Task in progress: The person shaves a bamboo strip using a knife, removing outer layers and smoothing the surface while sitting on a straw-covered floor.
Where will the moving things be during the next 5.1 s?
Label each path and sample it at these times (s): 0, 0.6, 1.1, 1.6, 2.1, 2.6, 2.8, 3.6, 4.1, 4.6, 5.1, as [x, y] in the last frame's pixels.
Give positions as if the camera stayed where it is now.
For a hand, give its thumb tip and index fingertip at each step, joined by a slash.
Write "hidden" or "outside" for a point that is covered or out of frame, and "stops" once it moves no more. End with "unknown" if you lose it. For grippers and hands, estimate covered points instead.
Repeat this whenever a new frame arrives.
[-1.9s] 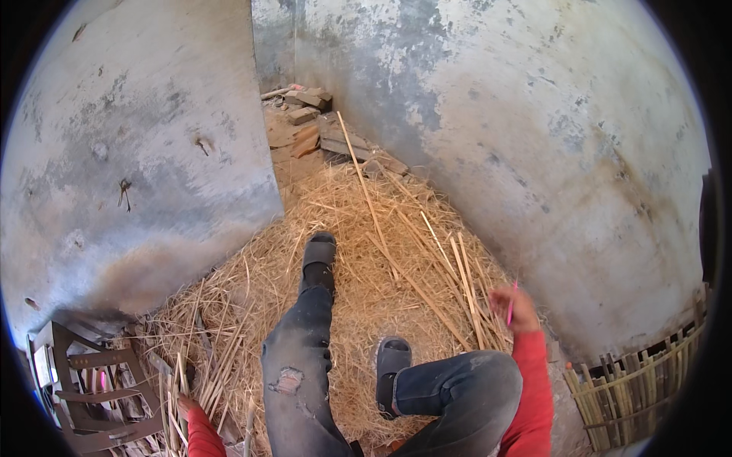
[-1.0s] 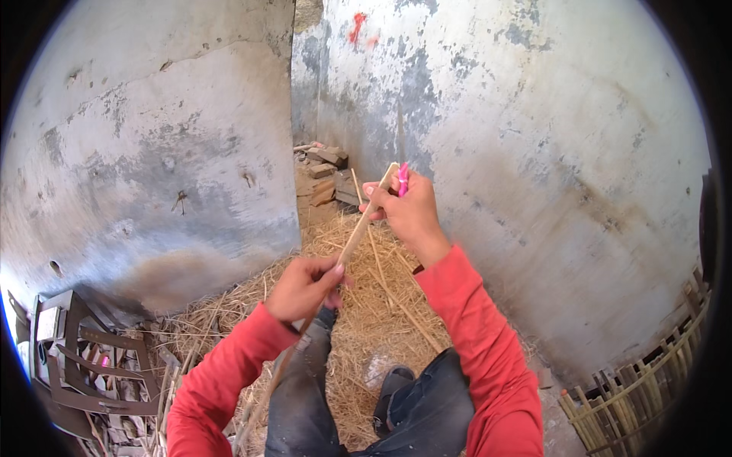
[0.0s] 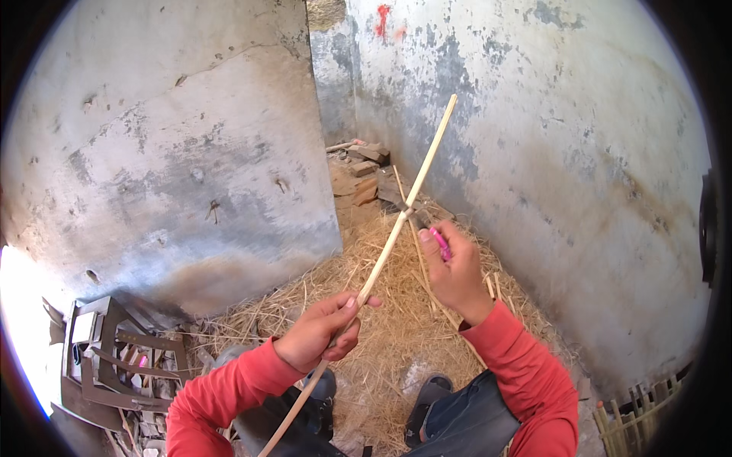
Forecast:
long bamboo strip: [375, 274] [346, 277] [351, 286] [368, 297] [360, 296] [348, 290] [343, 282] [356, 303] [341, 304] [349, 298] [358, 296]
knife with pink handle: [426, 224] [361, 272] [383, 258] [422, 226] [392, 242] [342, 303] [373, 262] [353, 319] [370, 280] [353, 313] [370, 293]
left hand: [353, 300]/[375, 308] [330, 312]/[347, 311] [333, 324]/[344, 310] [340, 337]/[353, 319] [341, 333]/[351, 321] [334, 324]/[344, 318] [328, 318]/[342, 311] [331, 332]/[345, 341] [323, 325]/[337, 333] [330, 328]/[345, 334] [332, 327]/[346, 335]
right hand: [424, 234]/[428, 243] [361, 277]/[376, 291] [389, 255]/[389, 270] [424, 227]/[431, 247] [387, 253]/[400, 268] [351, 293]/[361, 300] [372, 268]/[376, 280] [351, 312]/[377, 319] [357, 292]/[379, 303] [356, 299]/[373, 308] [362, 295]/[382, 308]

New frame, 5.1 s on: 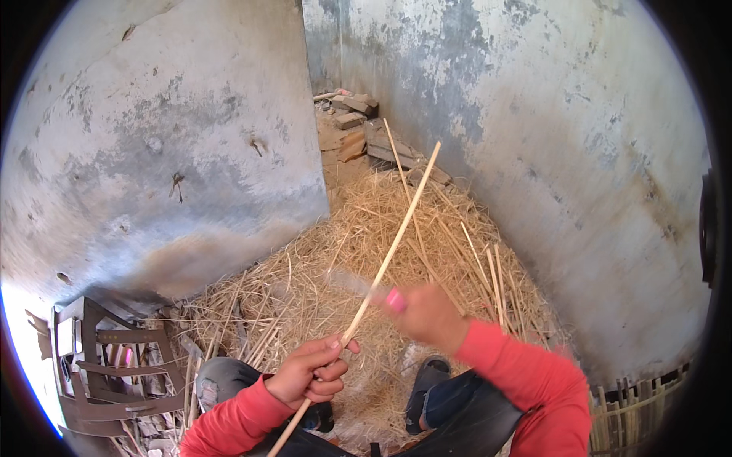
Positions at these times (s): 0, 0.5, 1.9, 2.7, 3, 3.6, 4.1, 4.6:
long bamboo strip: [367, 300] [361, 307] [403, 302] [360, 315] [349, 322] [354, 329] [343, 318] [352, 337]
knife with pink handle: [382, 295] [395, 264] [472, 221] [368, 321] [393, 279] [371, 321] [409, 246] [393, 286]
left hand: [338, 343]/[355, 351] [330, 344]/[348, 351] [351, 363]/[363, 378] [341, 342]/[364, 335] [337, 346]/[351, 331] [339, 352]/[357, 340] [330, 339]/[347, 329] [338, 354]/[356, 346]
right hand: [374, 302]/[396, 311] [385, 281]/[405, 293] [450, 239]/[430, 234] [366, 331]/[388, 331] [382, 294]/[404, 297] [379, 306]/[393, 307] [399, 262]/[418, 271] [395, 285]/[411, 293]

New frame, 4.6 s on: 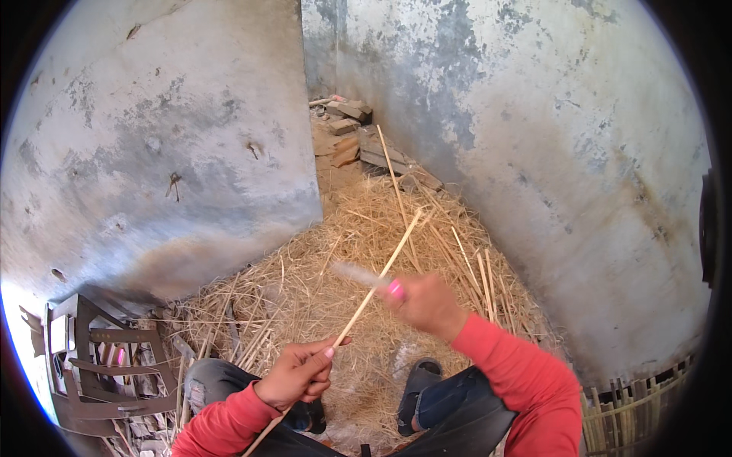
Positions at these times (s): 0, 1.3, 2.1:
knife with pink handle: [383, 284] [433, 233] [454, 226]
right hand: [385, 283]/[401, 292] [426, 234]/[434, 253] [463, 223]/[450, 243]

